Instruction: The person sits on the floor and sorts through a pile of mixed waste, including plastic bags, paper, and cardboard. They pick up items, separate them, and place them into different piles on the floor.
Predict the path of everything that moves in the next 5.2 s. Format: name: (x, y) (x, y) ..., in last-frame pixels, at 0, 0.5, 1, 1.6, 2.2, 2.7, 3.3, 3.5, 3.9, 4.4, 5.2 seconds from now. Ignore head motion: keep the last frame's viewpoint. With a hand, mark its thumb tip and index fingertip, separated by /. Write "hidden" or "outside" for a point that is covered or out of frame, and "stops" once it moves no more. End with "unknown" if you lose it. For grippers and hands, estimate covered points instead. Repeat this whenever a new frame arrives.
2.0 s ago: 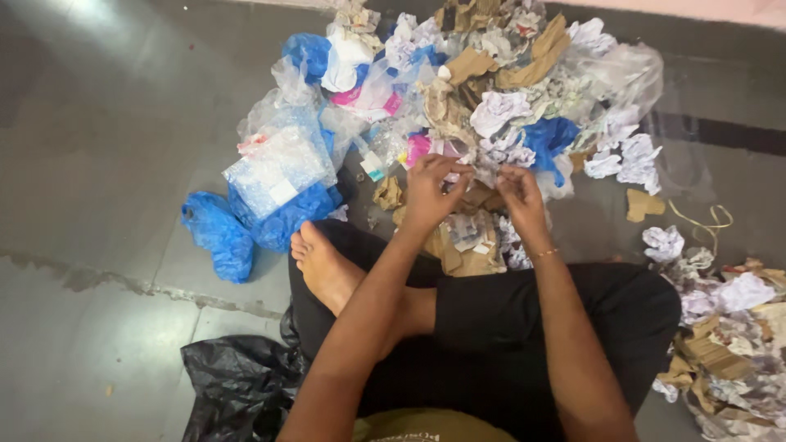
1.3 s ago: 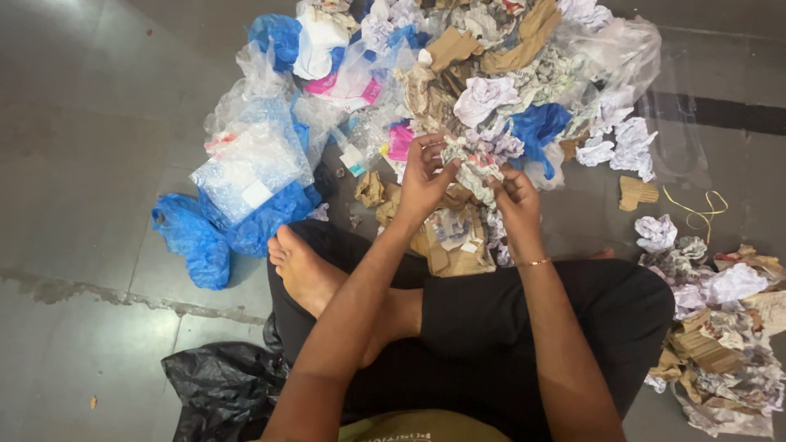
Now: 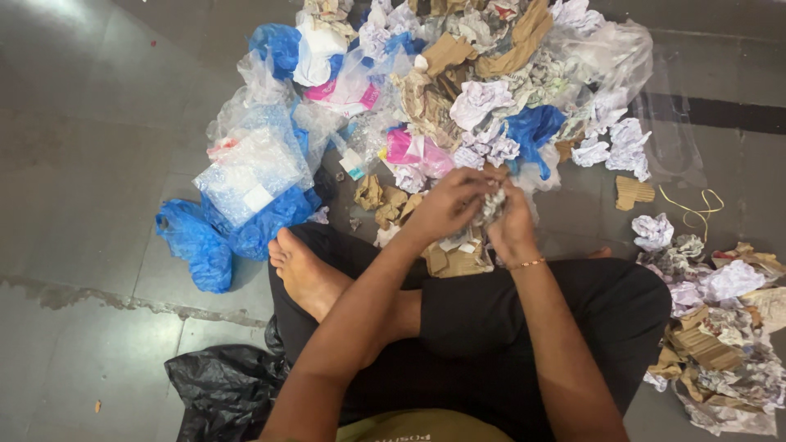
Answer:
crumpled newspaper piece with red print: (494, 203) (516, 194) outside hidden hidden hidden hidden hidden hidden hidden hidden
small crumpled white paper: (589, 152) (589, 152) (589, 152) (589, 152) (589, 152) (589, 152) (589, 152) (589, 152) (581, 155) (594, 144) (474, 189)
heap of crumpled paper and cardboard: (720, 334) (720, 334) (720, 334) (718, 326) (699, 264) (697, 245) (697, 264) (690, 263) stops
left hand: (478, 204)/(495, 190) (480, 191)/(482, 171) (437, 184)/(441, 168) (442, 189)/(446, 171) (440, 189)/(445, 173) (428, 187)/(432, 170) (434, 191)/(440, 176) (437, 190)/(441, 175) (440, 186)/(445, 175) (441, 186)/(447, 175) (468, 204)/(463, 175)
right hand: (507, 185)/(490, 175) (537, 173)/(521, 176) (768, 298)/outside (666, 292)/(704, 290) (646, 234)/(684, 228) (686, 215)/(723, 200) (587, 186)/(592, 170) (578, 184)/(583, 165) (563, 168)/(570, 165) (591, 161)/(585, 152) (478, 187)/(496, 168)

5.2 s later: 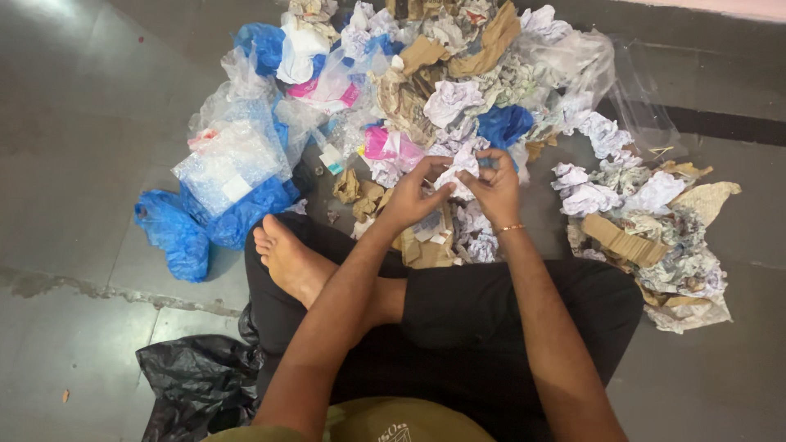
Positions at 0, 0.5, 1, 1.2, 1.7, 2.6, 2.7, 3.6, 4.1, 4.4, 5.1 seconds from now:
small crumpled white paper: (459, 169) (448, 172) (553, 153) (648, 158) (656, 187) (661, 211) stops
large crumpled white paper: (603, 133) (603, 133) (603, 133) (603, 133) (603, 133) (591, 123) (598, 119) (459, 162) (462, 173) (452, 170) (472, 183)
left hand: (453, 188)/(449, 161) (445, 181)/(441, 167) (429, 161)/(432, 157) (429, 162)/(433, 157) (429, 166)/(433, 160) (428, 166)/(433, 159) (427, 167)/(432, 160) (455, 187)/(442, 162) (426, 166)/(425, 154) (433, 173)/(434, 154) (474, 211)/(467, 169)
right hand: (462, 175)/(479, 157) (456, 175)/(461, 165) (571, 147)/(592, 130) (662, 160)/(688, 150) (634, 198)/(651, 203) (590, 142)/(595, 134) (601, 137)/(607, 124) (472, 172)/(489, 149) (514, 159)/(529, 149) (478, 166)/(477, 151) (481, 174)/(464, 165)

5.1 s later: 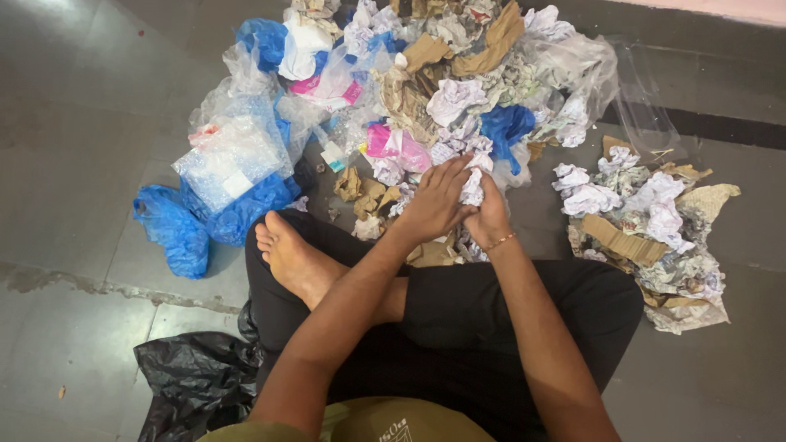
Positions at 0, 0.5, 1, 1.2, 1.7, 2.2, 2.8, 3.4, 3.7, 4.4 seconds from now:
large crumpled white paper: (474, 182) (472, 198) (467, 196) (466, 194) (474, 192) (641, 176) (661, 193) (665, 194) (673, 206) (673, 206)
left hand: (476, 209)/(470, 167) (481, 225)/(484, 177) (472, 204)/(471, 175) (467, 196)/(470, 172) (475, 205)/(476, 163) (445, 178)/(433, 138) (441, 169)/(433, 141) stops
right hand: (483, 173)/(466, 163) (482, 176)/(461, 172) (469, 181)/(453, 169) (472, 178)/(453, 169) (484, 168)/(458, 159) (682, 162)/(645, 165) (667, 197)/(701, 195) (679, 207)/(704, 201) (678, 192)/(709, 188) (507, 178)/(524, 146)

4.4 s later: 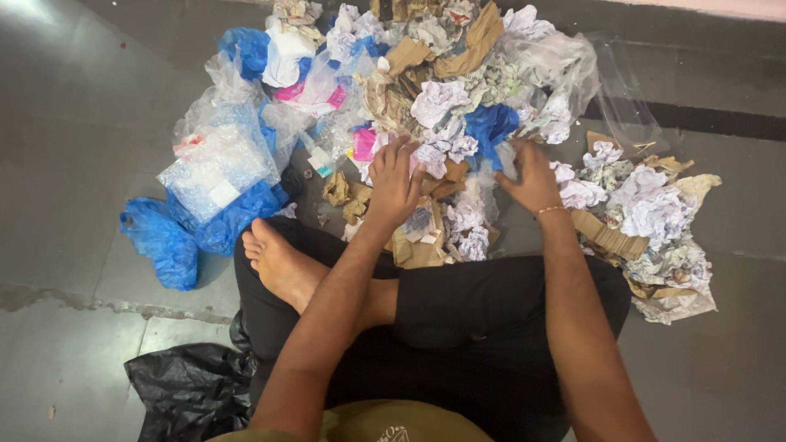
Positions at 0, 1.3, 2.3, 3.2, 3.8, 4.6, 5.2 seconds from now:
small blue plastic bag: (490, 131) (494, 180) (453, 195) (451, 176) (456, 181) (454, 174) (433, 163)
left hand: (422, 167)/(416, 143) (454, 200)/(440, 156) (445, 194)/(449, 174) (432, 188)/(441, 178) (454, 201)/(455, 165) (437, 192)/(453, 149) (417, 170)/(429, 152)
right hand: (496, 176)/(512, 143) (530, 154)/(506, 154) (458, 175)/(454, 162) (463, 169)/(439, 173) (456, 187)/(458, 160) (463, 176)/(463, 162) (469, 164)/(458, 159)

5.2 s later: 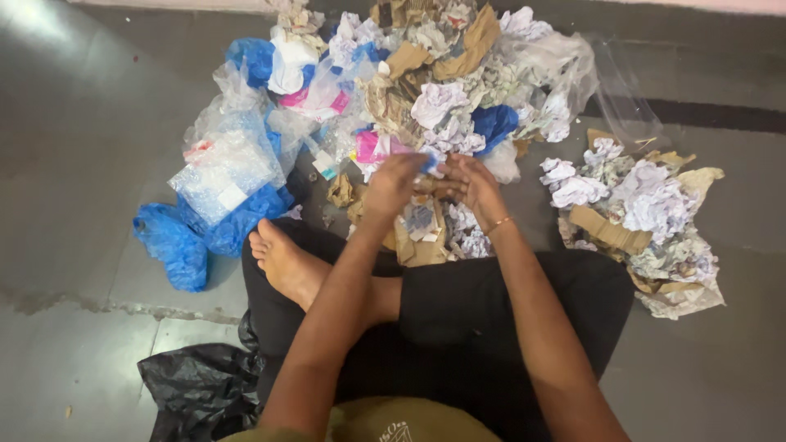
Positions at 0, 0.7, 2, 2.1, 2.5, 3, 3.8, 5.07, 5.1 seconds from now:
small blue plastic bag: (426, 162) (253, 175) (242, 203) stops
crumpled greyish newspaper scrap: (529, 124) (529, 124) (529, 124) (529, 124) (533, 125) (541, 125) (508, 153) (477, 187) (478, 187)
left hand: (413, 171)/(424, 152) (251, 176)/(254, 176) (269, 175)/(270, 167) (267, 178)/(270, 173) (277, 192)/(281, 187) (269, 199)/(278, 194) (285, 227)/(261, 211) (472, 199)/(477, 166) (471, 199)/(478, 167)
right hand: (465, 164)/(454, 160) (477, 163)/(466, 164) (520, 144)/(525, 141) (528, 138)/(537, 130) (517, 138)/(544, 113) (558, 124)/(557, 112) (517, 152)/(517, 140) (484, 163)/(470, 163) (486, 160)/(471, 163)

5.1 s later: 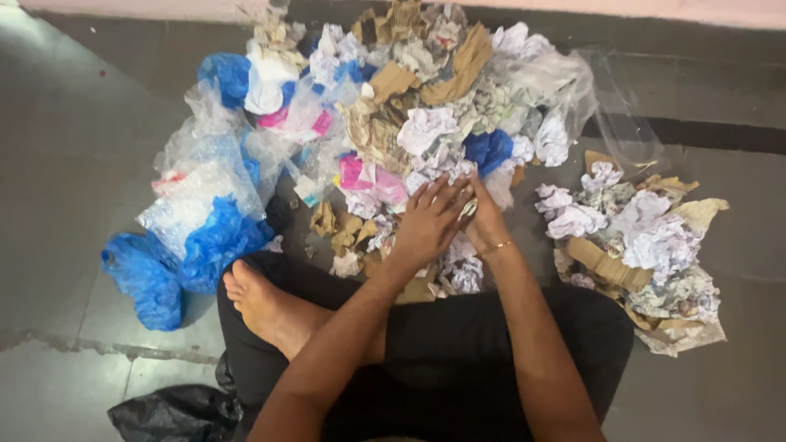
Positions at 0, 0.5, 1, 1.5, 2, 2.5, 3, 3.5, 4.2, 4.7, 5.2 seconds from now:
crumpled greyish newspaper scrap: (468, 206) (432, 183) (447, 179) (465, 184) (465, 201) (467, 202) (446, 197) (442, 185) hidden hidden hidden
left hand: (460, 221)/(468, 189) (435, 195)/(425, 183) (428, 184)/(425, 187) (439, 200)/(447, 186) (461, 223)/(463, 210) (463, 223)/(470, 209) (451, 206)/(449, 186) (442, 199)/(435, 181) (427, 190)/(432, 176) stops
right hand: (477, 177)/(461, 178) (443, 194)/(442, 178) (478, 176)/(468, 176) (477, 179)/(464, 170) (472, 187)/(462, 185) (476, 182)/(459, 185) (470, 172)/(441, 177) (457, 180)/(456, 174) (664, 218)/(687, 210) (652, 218)/(663, 212) (616, 226)/(623, 207)

